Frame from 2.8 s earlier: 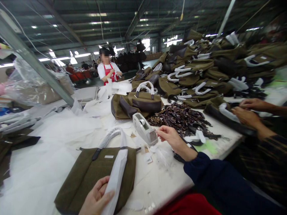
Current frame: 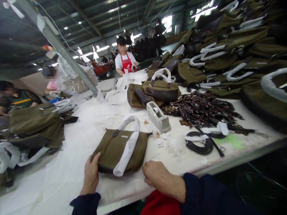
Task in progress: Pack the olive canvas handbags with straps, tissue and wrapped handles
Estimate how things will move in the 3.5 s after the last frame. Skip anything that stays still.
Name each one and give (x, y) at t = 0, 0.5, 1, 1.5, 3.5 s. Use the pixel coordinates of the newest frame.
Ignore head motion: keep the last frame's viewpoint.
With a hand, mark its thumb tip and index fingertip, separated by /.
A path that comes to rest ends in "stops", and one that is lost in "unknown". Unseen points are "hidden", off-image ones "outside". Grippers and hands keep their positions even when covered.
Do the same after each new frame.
olive canvas handbag with white-wrapped handles: (122, 149) (119, 151) (120, 151) (126, 147) (112, 159)
left hand: (100, 153)/(99, 152) (102, 153)/(100, 154) (102, 154)/(101, 154) (104, 150)/(104, 148) (93, 189)/(89, 173)
right hand: (147, 179)/(146, 175) (186, 150)/(187, 155) (195, 134)/(189, 133) (191, 137)/(188, 133) (141, 123)/(143, 120)

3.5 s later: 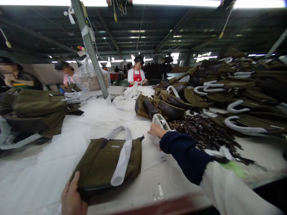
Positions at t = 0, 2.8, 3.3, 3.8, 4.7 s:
olive canvas handbag with white-wrapped handles: (110, 162) hidden hidden hidden (119, 174)
right hand: (146, 131)/(148, 129) (169, 153)/(168, 154) (172, 136)/(172, 138) (151, 124)/(152, 125) (112, 143)/(114, 144)

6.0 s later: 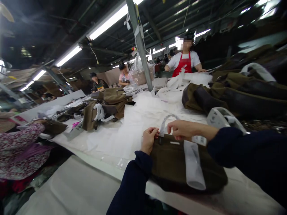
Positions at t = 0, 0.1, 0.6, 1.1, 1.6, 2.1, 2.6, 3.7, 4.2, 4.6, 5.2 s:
olive canvas handbag with white-wrapped handles: (184, 162) (183, 164) (179, 167) (177, 166) (177, 164) (178, 166) (179, 166) (174, 169) stops
left hand: (157, 129)/(157, 131) (157, 129)/(157, 131) (161, 132)/(161, 134) (162, 139)/(162, 139) (164, 145)/(166, 147) (165, 144)/(164, 146) (167, 146)/(165, 147) (162, 137)/(160, 139) (164, 139)/(162, 141) (164, 140)/(162, 141) (165, 140)/(163, 142)
right hand: (175, 135)/(168, 134) (169, 134)/(164, 133) (163, 136)/(162, 134) (162, 136)/(164, 138) (161, 137)/(163, 139) (163, 136)/(165, 137) (163, 136)/(165, 138) (164, 139)/(164, 141) (165, 140)/(165, 141) (165, 141)/(165, 142) (166, 142)/(166, 143)

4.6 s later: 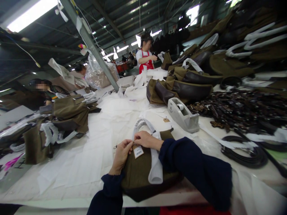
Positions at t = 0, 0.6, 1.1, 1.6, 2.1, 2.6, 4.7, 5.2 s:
olive canvas handbag with white-wrapped handles: (147, 168) (147, 168) (149, 168) (149, 164) (147, 165) (148, 144) (157, 153) (156, 156)
brown hang tag with white barcode label: (138, 150) (138, 150) (138, 150) (138, 149) (137, 147) (130, 147) hidden hidden
left hand: (134, 142)/(133, 144) (135, 143)/(135, 144) (136, 142)/(135, 144) (131, 136)/(130, 137) (135, 127)/(132, 130) (114, 127)/(116, 128) unknown
right hand: (136, 142)/(136, 144) (137, 143)/(137, 145) (136, 143)/(137, 144) (152, 129)/(150, 125) (162, 134)/(158, 131) (165, 127)/(160, 124) (165, 146)/(160, 139) (152, 158)/(150, 157)

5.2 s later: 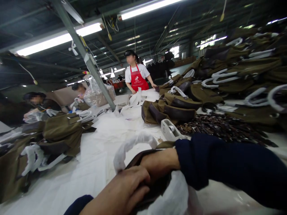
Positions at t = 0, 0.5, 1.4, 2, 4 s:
olive canvas handbag with white-wrapped handles: (152, 182) (151, 171) stops
coiled dark leather strap with white wrap: hidden (127, 160) (138, 141) (146, 147) (148, 139)
left hand: (148, 194)/(152, 192) (127, 165)/(127, 159) (128, 143)/(133, 143) (141, 146)/(141, 144) (140, 138)/(141, 133)
right hand: (149, 185)/(147, 183) (132, 165)/(133, 161) (167, 131)/(162, 134) (154, 155)/(162, 155) (160, 128)/(163, 136)

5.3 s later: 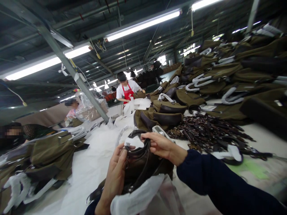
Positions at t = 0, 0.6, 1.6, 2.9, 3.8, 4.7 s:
coiled dark leather strap with white wrap: (136, 145) (138, 146) (137, 148) (133, 149) (132, 147) (128, 157)
left hand: (127, 149)/(128, 142) (130, 153)/(132, 149) (131, 155)/(133, 152) (128, 157)/(133, 153) (131, 160)/(131, 154) (124, 158)/(126, 153)
right hand: (141, 136)/(143, 140) (140, 136)/(139, 142) (139, 138)/(138, 144) (143, 144)/(146, 147) (140, 144)/(145, 146) (136, 149)/(135, 147)

